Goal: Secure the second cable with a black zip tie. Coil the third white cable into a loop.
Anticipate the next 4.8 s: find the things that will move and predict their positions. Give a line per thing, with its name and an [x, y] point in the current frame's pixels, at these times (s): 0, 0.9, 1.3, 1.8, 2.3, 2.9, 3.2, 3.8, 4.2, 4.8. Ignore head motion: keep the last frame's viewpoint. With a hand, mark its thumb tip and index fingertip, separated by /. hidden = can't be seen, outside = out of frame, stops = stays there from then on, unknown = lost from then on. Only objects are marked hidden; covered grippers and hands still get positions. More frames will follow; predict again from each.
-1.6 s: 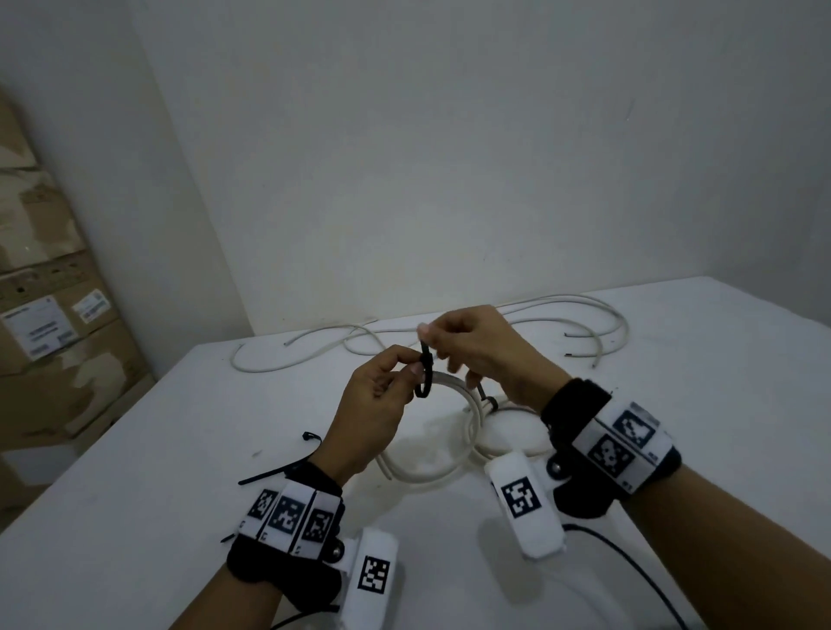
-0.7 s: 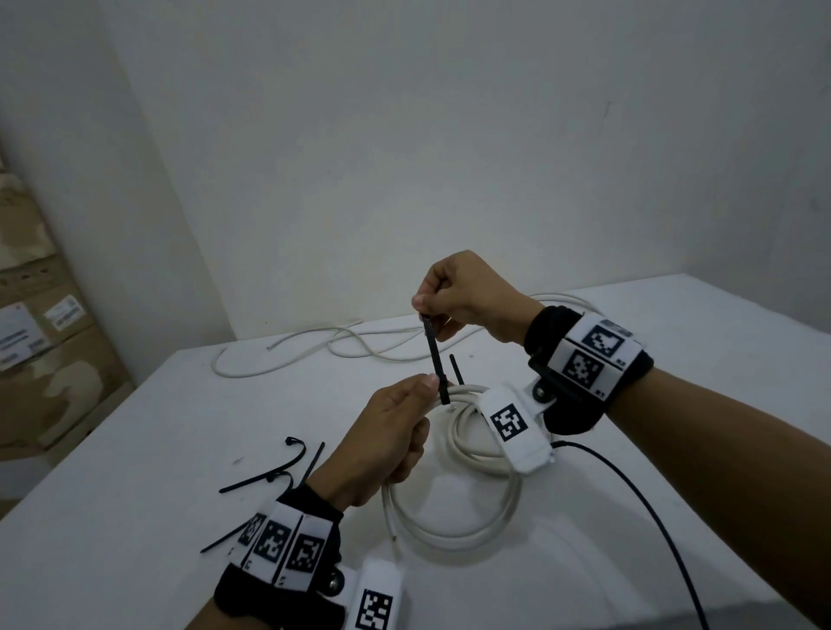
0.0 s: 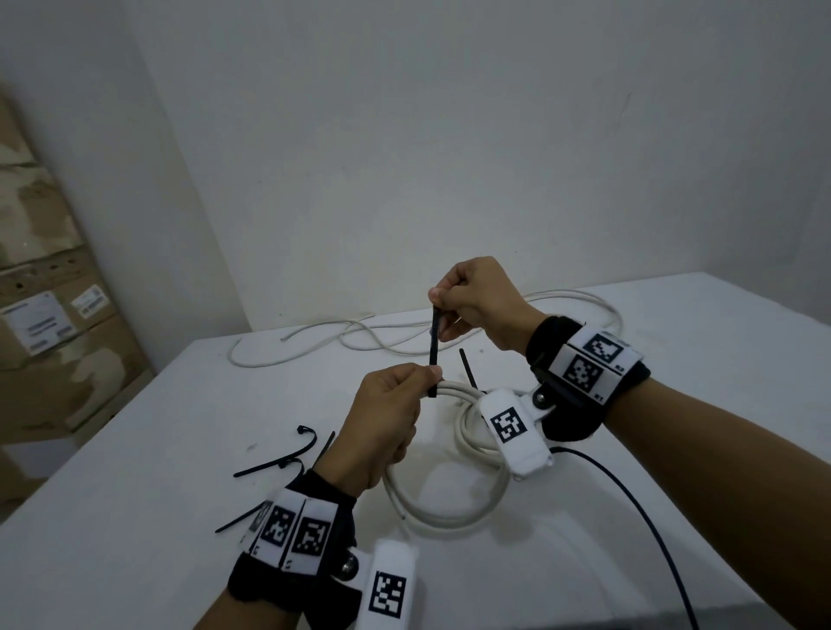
coiled white cable: [445, 455] [445, 438] [445, 436] [437, 422] [460, 386] [513, 411] [512, 420] stops
black zip tie: [434, 353] [432, 341] [440, 323] [425, 339] [478, 330] [524, 376] stops
white cable: [415, 336] [415, 336] [415, 336] [415, 336] [415, 336] [415, 336] [415, 336] [415, 336] [415, 336] [500, 276]
left hand: [436, 367]/[428, 397] [436, 358]/[449, 376] [437, 346]/[449, 362] [433, 338]/[439, 354] [417, 342]/[420, 351] [466, 397]/[469, 385] [485, 408]/[456, 393] [474, 385]/[465, 373] [500, 320]/[489, 314] [470, 302]/[459, 294]
right hand: [430, 294]/[438, 301] [424, 340]/[436, 362] [429, 321]/[441, 333] [443, 330]/[443, 374] [488, 346]/[478, 343] [539, 390]/[536, 390] [528, 403]/[540, 388] [554, 381]/[554, 370] [579, 322]/[588, 329] [555, 304]/[558, 301]

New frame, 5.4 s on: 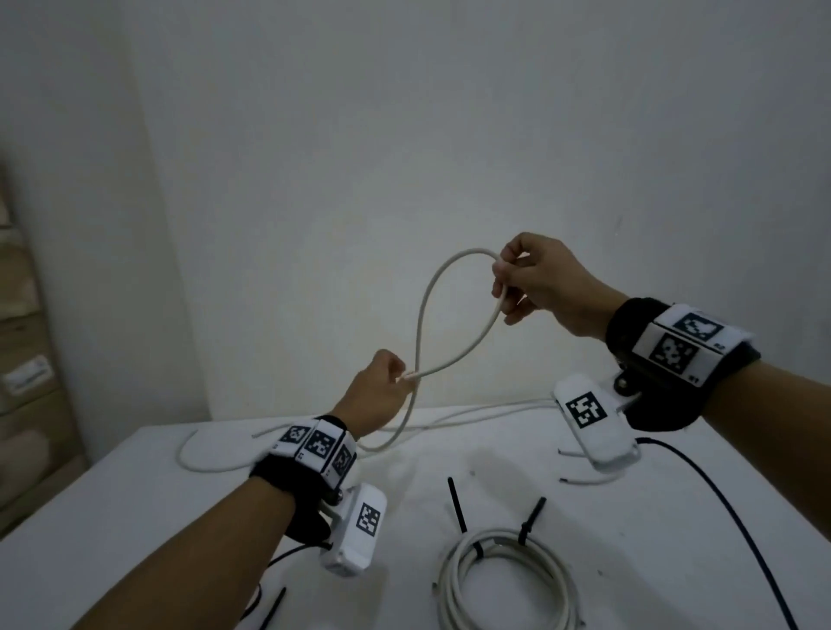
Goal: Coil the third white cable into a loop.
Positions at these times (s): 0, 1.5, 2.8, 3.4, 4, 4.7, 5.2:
white cable: [441, 331] [434, 289] [490, 455] [483, 487] [483, 535] [493, 511] [484, 541]
left hand: [420, 373]/[407, 371] [378, 239]/[379, 254] [432, 367]/[424, 387] [440, 388]/[431, 407] [427, 396]/[453, 423] [427, 403]/[447, 404] [446, 404]/[457, 427]
right hand: [494, 264]/[503, 268] [422, 391]/[383, 481] [494, 342]/[478, 349] [478, 367]/[450, 388] [461, 390]/[455, 418] [493, 383]/[470, 381] [452, 412]/[454, 433]

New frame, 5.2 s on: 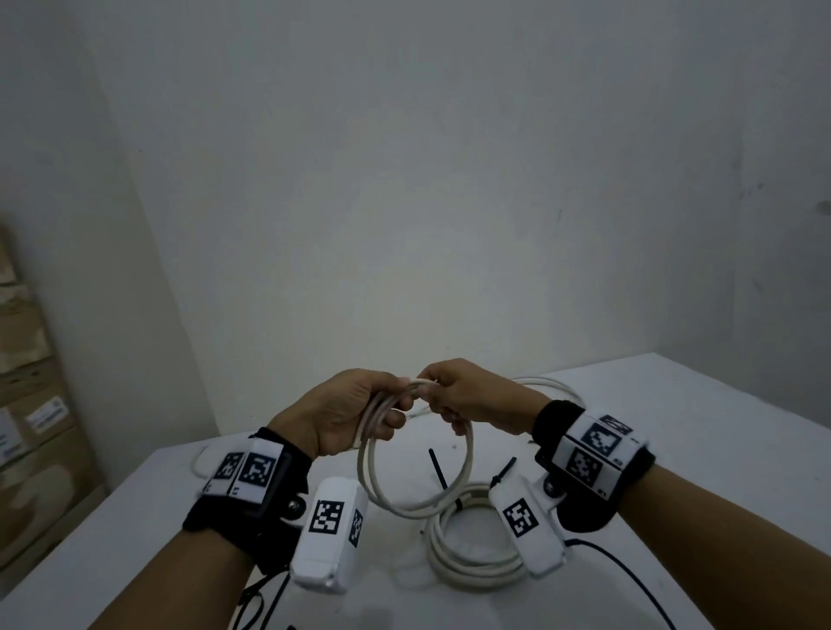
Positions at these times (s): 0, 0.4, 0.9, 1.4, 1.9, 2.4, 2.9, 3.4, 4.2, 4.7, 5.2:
white cable: [417, 449] [410, 437] [403, 440] [388, 432] [381, 419] [392, 413] [370, 460] [372, 468] [377, 464] [385, 458] [383, 460]
left hand: [407, 381]/[417, 396] [382, 383]/[391, 394] [366, 386]/[373, 382] [348, 400]/[356, 396] [335, 392]/[349, 387] [338, 395]/[365, 382] [340, 408]/[371, 408] [351, 397]/[357, 407] [335, 390]/[344, 405] [343, 407]/[366, 423] [362, 386]/[378, 413]
right hand: [413, 386]/[417, 403] [424, 362]/[404, 374] [415, 388]/[404, 371] [442, 380]/[419, 391] [433, 398]/[419, 404] [437, 386]/[430, 370] [420, 359]/[407, 346] [383, 396]/[386, 414] [403, 385]/[389, 399] [413, 393]/[405, 399] [374, 396]/[383, 416]

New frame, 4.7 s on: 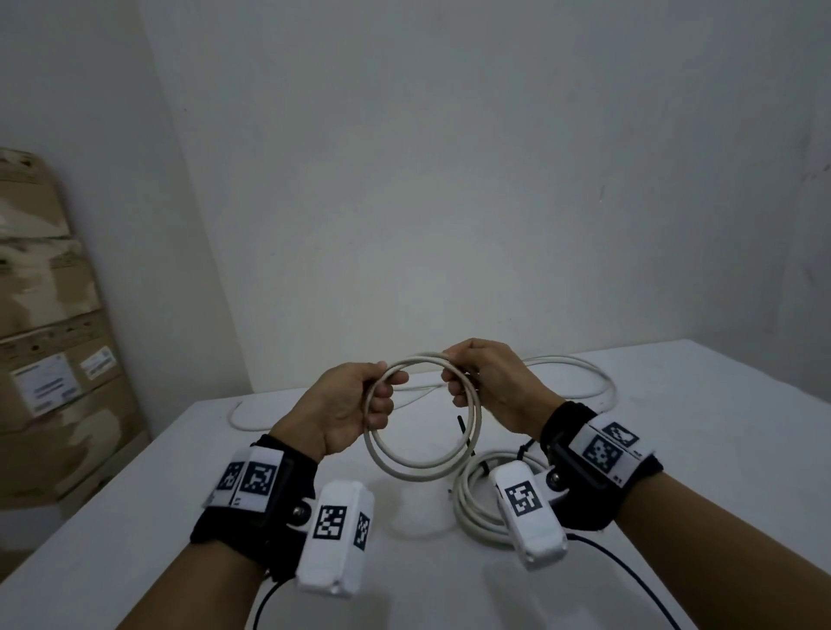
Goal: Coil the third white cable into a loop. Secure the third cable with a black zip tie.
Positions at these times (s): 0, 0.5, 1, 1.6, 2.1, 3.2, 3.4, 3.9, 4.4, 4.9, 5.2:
white cable: [422, 417] [422, 418] [438, 413] [436, 422] [422, 421] [437, 457] [437, 461] [438, 450] [430, 442] [380, 464] [301, 472]
left hand: [383, 366]/[405, 383] [405, 345]/[419, 373] [373, 354]/[384, 381] [385, 366]/[400, 373] [353, 372]/[358, 372] [396, 378]/[413, 397] [401, 380]/[407, 416] [417, 393]/[420, 415] [396, 402]/[412, 415] [363, 404]/[375, 427] [294, 411]/[311, 432]
right hand: [452, 357]/[444, 362] [414, 357]/[423, 376] [424, 347]/[422, 361] [418, 341]/[425, 374] [435, 351]/[424, 373] [391, 378]/[420, 406] [388, 423]/[422, 410] [393, 421]/[419, 398] [426, 377]/[418, 398] [366, 401]/[369, 421] [317, 402]/[322, 428]

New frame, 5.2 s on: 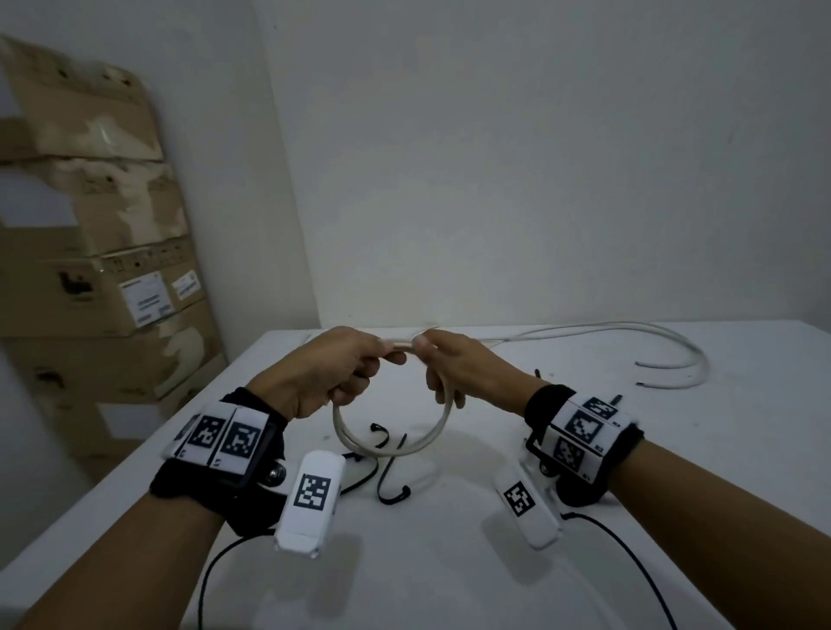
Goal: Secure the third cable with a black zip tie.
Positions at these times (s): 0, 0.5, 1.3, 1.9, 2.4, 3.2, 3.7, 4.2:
white cable: [392, 400] [322, 393] [412, 353] [484, 370] [495, 362] [478, 378] [470, 392] [481, 417]
black zip tie: [388, 473] [377, 473] [490, 323] [502, 352] [508, 354] [491, 313] [475, 334] [494, 358]
left hand: [388, 342]/[401, 364] [310, 332]/[328, 356] [389, 300]/[386, 312] [472, 319]/[466, 340] [490, 320]/[484, 341] [466, 320]/[475, 310] [452, 333]/[460, 325] [468, 358]/[468, 366]
right hand: [412, 335]/[412, 362] [386, 514]/[404, 487] [521, 318]/[517, 340] [496, 371]/[492, 370] [490, 368]/[489, 365] [493, 358]/[489, 369] [475, 361]/[464, 375] [494, 339]/[487, 347]

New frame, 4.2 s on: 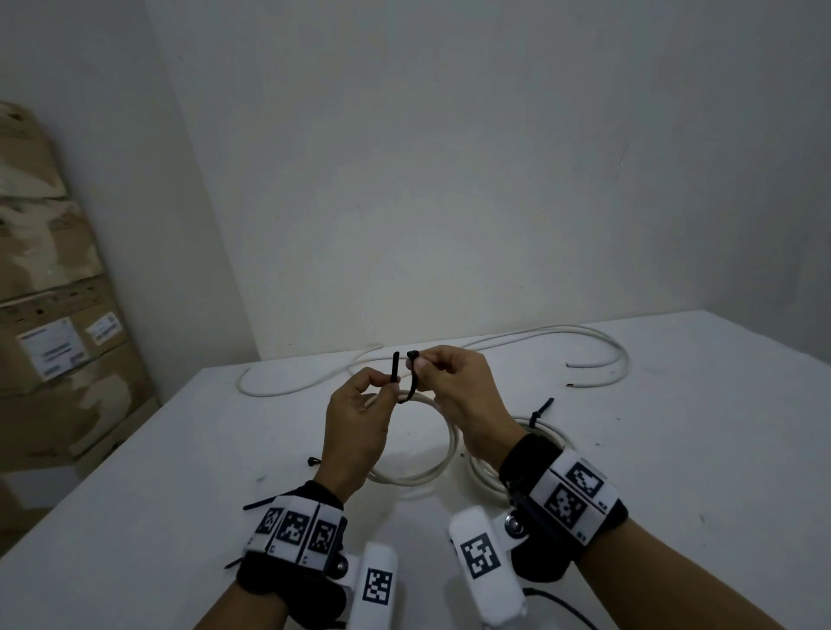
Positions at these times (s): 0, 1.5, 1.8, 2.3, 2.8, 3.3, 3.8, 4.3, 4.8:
white cable: [410, 439] [409, 443] [431, 456] [439, 473] [428, 477] [441, 455] [447, 450] [453, 420] [446, 431]
black zip tie: [405, 382] [409, 401] [411, 403] [421, 380] [428, 385] [438, 358] [417, 339] [428, 312] [440, 339]
left hand: [394, 381]/[394, 389] [403, 384]/[410, 394] [397, 387]/[411, 374] [419, 410]/[428, 412] [427, 415]/[442, 423] [441, 381]/[453, 403] [428, 366]/[443, 386] [404, 368]/[435, 387] [407, 390]/[417, 384]
right hand: [416, 359]/[407, 369] [410, 385]/[403, 378] [410, 374]/[409, 381] [411, 324]/[415, 332] [414, 328]/[419, 338] [439, 305]/[443, 314] [427, 301]/[424, 316] [471, 345]/[468, 368] [481, 387]/[470, 392]

